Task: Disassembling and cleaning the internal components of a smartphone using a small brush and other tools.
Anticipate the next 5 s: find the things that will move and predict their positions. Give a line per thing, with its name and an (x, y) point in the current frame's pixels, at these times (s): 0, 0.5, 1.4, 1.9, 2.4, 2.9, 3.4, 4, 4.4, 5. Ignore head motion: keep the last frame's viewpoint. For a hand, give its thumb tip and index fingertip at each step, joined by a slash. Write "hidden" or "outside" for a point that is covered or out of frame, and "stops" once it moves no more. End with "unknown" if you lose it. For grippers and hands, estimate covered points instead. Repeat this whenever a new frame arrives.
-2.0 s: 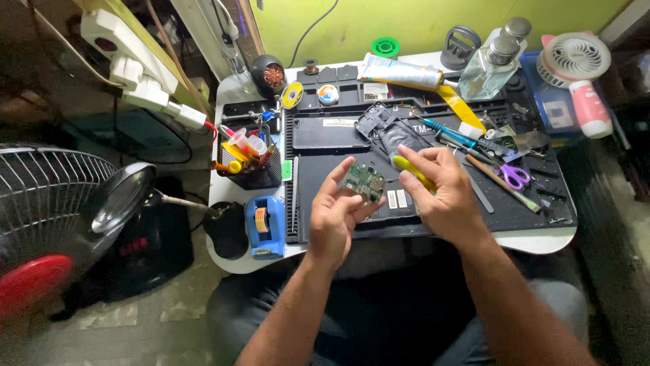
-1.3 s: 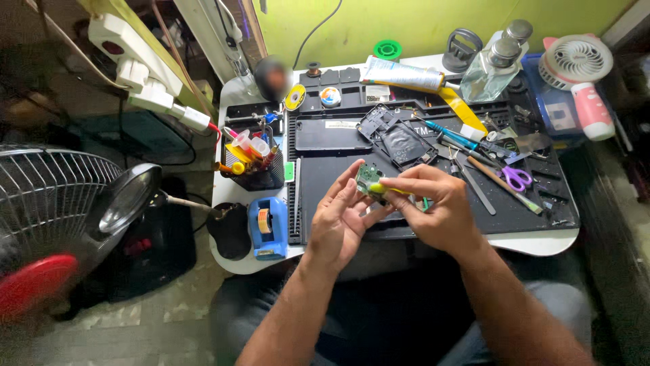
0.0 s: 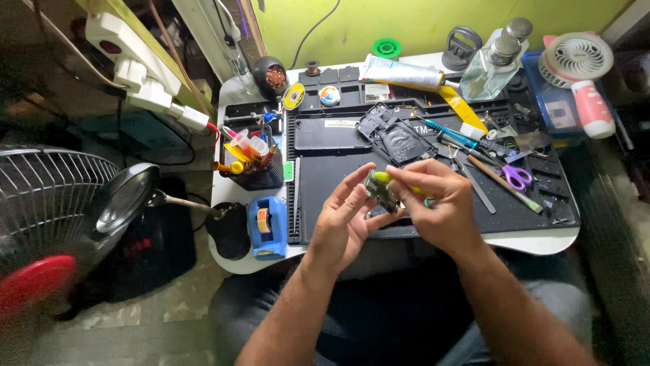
green phone circuit board: (382, 192) (381, 195) (385, 197) (368, 187) (369, 186) (370, 183) (364, 180) (371, 189) (376, 192) (377, 195)
yellow toothbrush: (402, 184) (399, 189) (415, 184) (400, 196) (399, 197) (396, 199) (418, 183) (419, 183) (415, 197) (426, 182)
left hand: (362, 187)/(371, 165) (363, 189)/(374, 170) (360, 190)/(377, 171) (357, 193)/(364, 167) (364, 199)/(359, 168) (362, 201)/(351, 168) (341, 196)/(337, 163) (348, 200)/(349, 167) (354, 197)/(358, 168) (344, 182)/(370, 169)
right hand: (390, 181)/(387, 170) (380, 191)/(381, 179) (397, 178)/(399, 165) (380, 196)/(377, 188) (382, 197)/(378, 188) (378, 201)/(377, 192) (405, 178)/(401, 172) (406, 178)/(402, 171) (397, 196)/(393, 187) (408, 181)/(409, 170)

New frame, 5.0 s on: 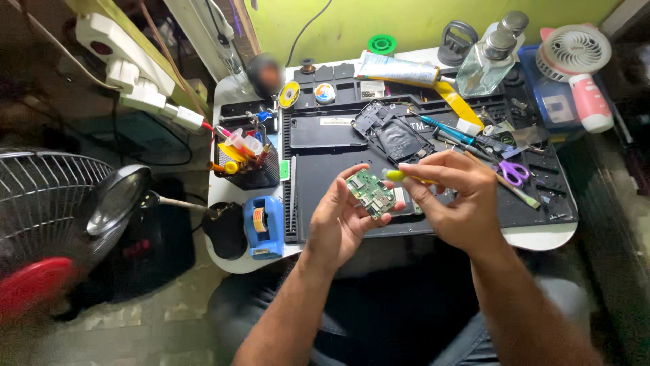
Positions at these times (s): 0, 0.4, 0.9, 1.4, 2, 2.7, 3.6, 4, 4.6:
green phone circuit board: (371, 193) (358, 182) (328, 177) (329, 179) (331, 180) (332, 182) (356, 187) stops
yellow toothbrush: (418, 179) (420, 165) (435, 156) (452, 148) (444, 153) (458, 184) (393, 193) (394, 195) (413, 170)
left hand: (337, 180)/(364, 167) (325, 174)/(344, 157) (332, 181)/(309, 153) (334, 189)/(316, 157) (332, 190)/(316, 158) (330, 186)/(321, 159) (358, 196)/(346, 160) (360, 194)/(347, 162) (359, 189)/(346, 160)
right hand: (400, 178)/(401, 167) (408, 168)/(408, 151) (427, 150)/(428, 148) (448, 143)/(458, 138) (441, 146)/(444, 143) (448, 174)/(448, 174) (382, 192)/(370, 175) (382, 195)/(374, 185) (403, 167)/(398, 160)

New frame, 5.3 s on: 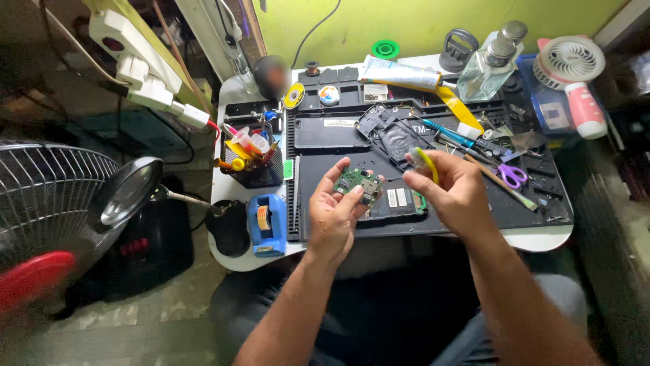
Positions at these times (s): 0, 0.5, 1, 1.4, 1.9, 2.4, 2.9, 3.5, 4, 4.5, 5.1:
yellow toothbrush: (431, 169) (421, 185) (417, 169) (416, 175) (408, 179) (400, 189) (430, 186) (412, 196) (408, 193) (412, 187) (407, 187)
left hand: (362, 189)/(347, 159) (366, 190)/(349, 159) (372, 194)/(349, 160) (377, 197)/(348, 160) (367, 193)/(350, 161) (372, 203)/(362, 165) (362, 200)/(349, 160) (361, 192)/(341, 162) (375, 195)/(352, 163) (369, 192)/(365, 167) (359, 188)/(367, 161)
right hand: (407, 174)/(406, 159) (383, 192)/(389, 178) (407, 170)/(400, 155) (394, 185)/(394, 168) (398, 175)/(395, 157) (385, 185)/(383, 182) (411, 179)/(408, 160) (385, 203)/(384, 182) (374, 193)/(372, 194) (387, 186)/(385, 192) (381, 192)/(388, 202)

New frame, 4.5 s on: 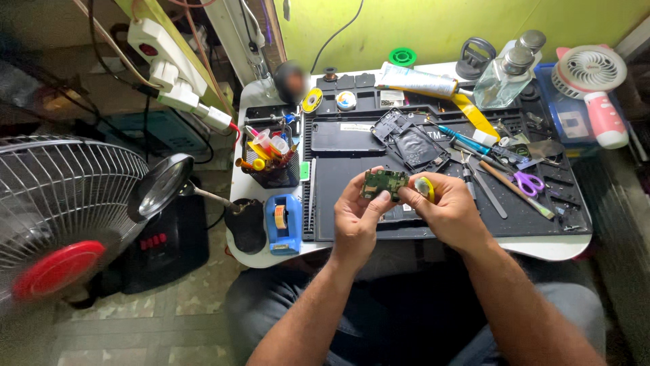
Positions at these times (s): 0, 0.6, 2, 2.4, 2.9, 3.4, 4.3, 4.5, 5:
green phone circuit board: (385, 184) (379, 190) (377, 194) (378, 191) (380, 195) (381, 199) (395, 198) (400, 199) (405, 200)
yellow toothbrush: (428, 190) (422, 190) (446, 180) (435, 190) (435, 191) (438, 189) (442, 199) stops
left hand: (385, 193)/(381, 169) (375, 190)/(383, 164) (368, 195)/(378, 167) (371, 193)/(385, 168) (374, 195)/(387, 170) (378, 196)/(382, 179) (398, 204)/(396, 181) (400, 207)/(395, 182) (410, 215)/(399, 182)
right hand: (402, 189)/(400, 194) (396, 194)/(403, 205) (420, 184)/(421, 171) (404, 191)/(403, 176) (399, 194)/(395, 180) (405, 200)/(402, 187) (406, 189)/(404, 181) (411, 185)/(408, 182) (410, 186)/(407, 182)

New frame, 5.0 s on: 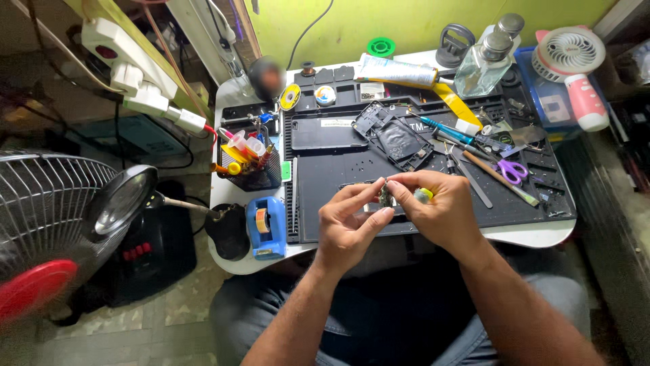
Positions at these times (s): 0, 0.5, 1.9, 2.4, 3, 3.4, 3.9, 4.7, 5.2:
green phone circuit board: (386, 197) (387, 197) (323, 173) (340, 185) (368, 199) stops
yellow toothbrush: (426, 195) (425, 196) (444, 184) (444, 180) (415, 134) (410, 157) (416, 178) (412, 186) (430, 162)
black phone midframe: (392, 136) (392, 136) (392, 136) (392, 136) (387, 138) (365, 171) (340, 175) (358, 173) (338, 176)
left hand: (392, 212)/(379, 179) (394, 214)/(380, 181) (321, 178)/(316, 160) (342, 184)/(330, 159) (371, 200)/(357, 173) (397, 234)/(354, 154) (318, 178)/(350, 153) (327, 170)/(367, 157) (363, 182)/(354, 146)
right hand: (390, 182)/(387, 178) (393, 183)/(390, 179) (439, 183)/(448, 151) (438, 173)/(446, 159) (380, 163)/(415, 135) (380, 214)/(380, 150) (403, 177)/(396, 162) (403, 183)/(395, 180) (412, 166)/(416, 155)

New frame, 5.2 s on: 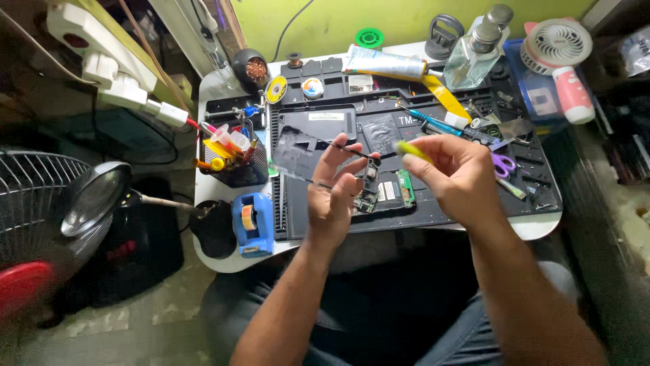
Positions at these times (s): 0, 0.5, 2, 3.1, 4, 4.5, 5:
yellow toothbrush: (418, 155) (443, 171) (403, 180) (428, 163) (421, 165) (422, 167) (429, 165)
black phone midframe: (325, 169) (336, 192) (337, 189) (336, 185) (327, 175) (331, 178) (330, 171)
left hand: (351, 176)/(342, 138) (385, 219)/(351, 161) (386, 207)/(356, 161) (376, 200)/(358, 154) (381, 197)/(368, 172) (384, 199)/(377, 180) (384, 203)/(376, 177)
right hand: (401, 159)/(405, 147) (396, 182)/(398, 170) (389, 183)/(384, 173) (389, 178)/(387, 165) (380, 185)/(387, 175) (379, 186)/(389, 174) (388, 186)/(386, 177)

